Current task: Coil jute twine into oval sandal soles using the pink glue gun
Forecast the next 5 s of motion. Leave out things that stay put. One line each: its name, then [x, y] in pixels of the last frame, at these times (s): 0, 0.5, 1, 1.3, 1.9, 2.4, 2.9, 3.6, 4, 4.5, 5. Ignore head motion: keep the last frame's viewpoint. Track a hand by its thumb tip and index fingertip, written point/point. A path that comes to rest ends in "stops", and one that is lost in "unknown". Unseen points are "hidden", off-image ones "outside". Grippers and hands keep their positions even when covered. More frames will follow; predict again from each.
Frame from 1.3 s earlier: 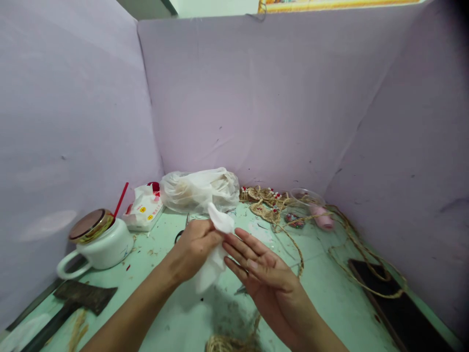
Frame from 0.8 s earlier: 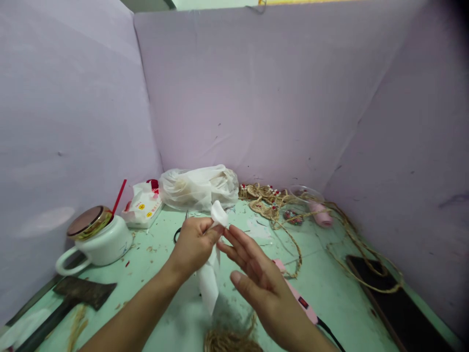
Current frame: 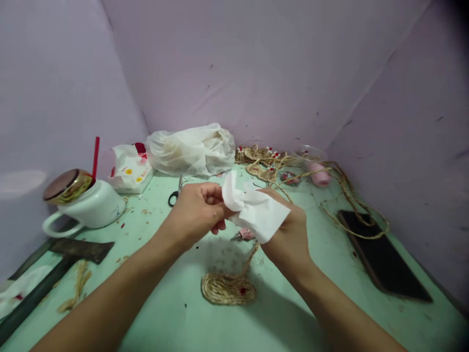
white tissue: [253, 209] [251, 207] [226, 173] stops
oval coiled jute sole: [228, 289] [228, 289] [230, 288] [232, 291] [237, 300] [238, 302] [239, 303] [240, 302] [241, 305] stops
braided jute twine strand: [253, 251] [253, 251] [253, 251] [253, 251] [282, 214] [283, 219] [282, 218] [287, 219] [285, 218] [284, 219] [289, 220]
left hand: [239, 212]/[239, 206] [237, 212]/[240, 229] [214, 292]/[219, 271] [212, 297]/[220, 281] [218, 297]/[228, 284] [222, 298]/[232, 285] [222, 300]/[232, 289] [223, 296]/[233, 287] [222, 303]/[230, 295] [226, 305]/[234, 299] [225, 306]/[238, 297]
right hand: [239, 210]/[239, 207] [245, 206]/[252, 214] [234, 207]/[225, 203] [255, 257]/[241, 252] [266, 284]/[269, 298] [273, 284]/[264, 294] [269, 285]/[257, 292] [267, 283]/[263, 295] [267, 291]/[262, 302] [268, 298]/[263, 308] [272, 294]/[263, 301]

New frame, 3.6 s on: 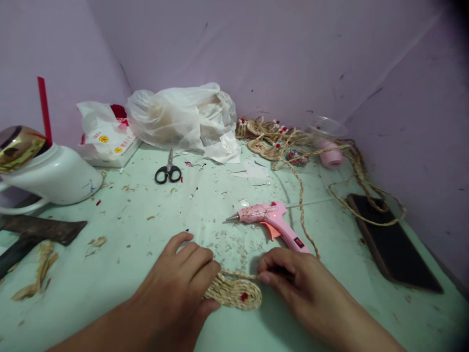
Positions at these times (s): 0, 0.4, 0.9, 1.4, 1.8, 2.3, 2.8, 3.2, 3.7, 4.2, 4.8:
left hand: [213, 287]/[226, 276] [212, 294]/[222, 286] [217, 297]/[226, 290] [216, 298]/[231, 288] [215, 289]/[232, 280] [220, 293]/[235, 280] [215, 291]/[232, 280] [214, 287]/[235, 265] [212, 288]/[227, 278] [212, 295]/[227, 284] [209, 293]/[230, 275]
right hand: [265, 272]/[260, 284] [265, 280]/[258, 292] [265, 289]/[259, 300] [271, 284]/[260, 291] [275, 277]/[272, 297] [275, 291]/[264, 303] [271, 285]/[255, 292] [259, 280]/[254, 281] [257, 282]/[233, 268] [259, 284]/[236, 276] [263, 281]/[253, 222]

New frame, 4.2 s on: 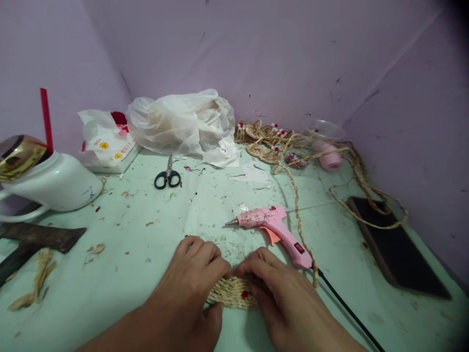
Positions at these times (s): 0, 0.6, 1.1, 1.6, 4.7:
left hand: [211, 303]/[227, 292] [209, 301]/[229, 283] [216, 302]/[228, 291] [217, 295]/[230, 289] [219, 298]/[227, 295]
right hand: [260, 291]/[236, 283] [264, 288]/[252, 228] [262, 285]/[248, 238] [277, 289]/[260, 278] [252, 297]/[243, 298]

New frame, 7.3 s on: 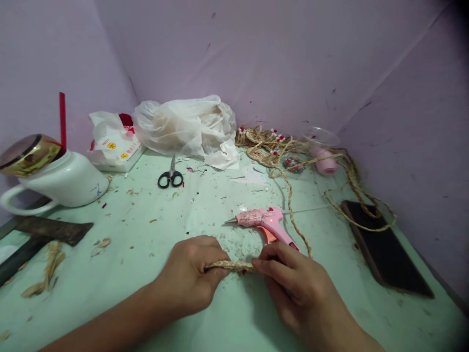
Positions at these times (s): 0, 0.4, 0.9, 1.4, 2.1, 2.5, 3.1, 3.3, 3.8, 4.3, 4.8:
oval coiled jute sole: [232, 266] [237, 263] [237, 261] [230, 260] [229, 259] [224, 257] stops
left hand: [224, 265]/[228, 279] [219, 266]/[236, 253] [223, 264]/[235, 254] [225, 267]/[232, 257] [220, 269]/[226, 262] [223, 267]/[227, 259] [223, 268]/[228, 259] [221, 264]/[230, 245] [220, 266]/[226, 257] [220, 266]/[225, 257] [219, 269]/[223, 261]
right hand: [273, 269]/[249, 267] [268, 264]/[247, 261] [257, 269]/[241, 252] [244, 263]/[231, 249] [245, 264]/[239, 254] [245, 268]/[229, 258] [245, 261]/[233, 260] [245, 261]/[233, 261] [245, 261]/[233, 261] [249, 267]/[227, 254] [250, 265]/[229, 257]

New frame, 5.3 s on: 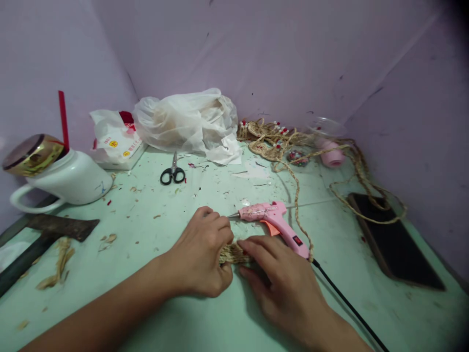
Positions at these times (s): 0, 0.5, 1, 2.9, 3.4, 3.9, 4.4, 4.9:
oval coiled jute sole: [232, 254] [236, 250] [231, 242] [222, 246] [226, 250] [220, 242] [213, 234] [211, 229]
pink glue gun: [270, 215] [270, 215] [270, 215] hidden hidden hidden [313, 235] [311, 235]
braided jute twine strand: [297, 200] [277, 184] stops
left hand: [222, 262]/[227, 255] [223, 257]/[231, 249] [210, 242]/[216, 239] [200, 245]/[209, 243] [201, 248]/[212, 245] [199, 242]/[207, 239] [196, 232]/[202, 229] [195, 231]/[200, 226]
right hand: [247, 261]/[237, 247] [337, 214]/[344, 193] [334, 205]/[323, 210] unknown

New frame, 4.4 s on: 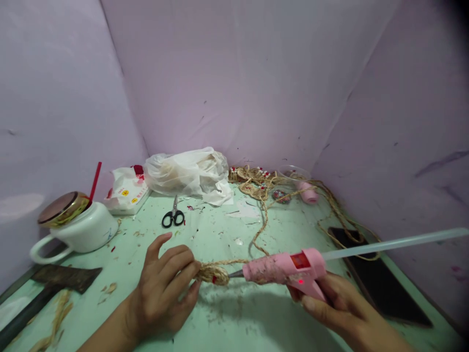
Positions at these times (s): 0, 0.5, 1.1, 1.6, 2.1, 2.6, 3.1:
oval coiled jute sole: [210, 275] [208, 270] [207, 268] [209, 278] [196, 273] [224, 314] [224, 313]
pink glue gun: [289, 270] [288, 270] [285, 271] [302, 229] [267, 237] [260, 237] [260, 237]
left hand: [196, 274]/[201, 270] [194, 273]/[199, 267] [196, 276]/[203, 265] [192, 281]/[203, 273] [184, 283]/[189, 272] [204, 319]/[218, 315] [206, 316]/[217, 318]
right hand: [296, 293]/[293, 297] [296, 294]/[290, 294] [293, 296]/[285, 291] [304, 245]/[307, 257] [268, 247]/[275, 261] [254, 294]/[231, 283] [254, 290]/[246, 299]

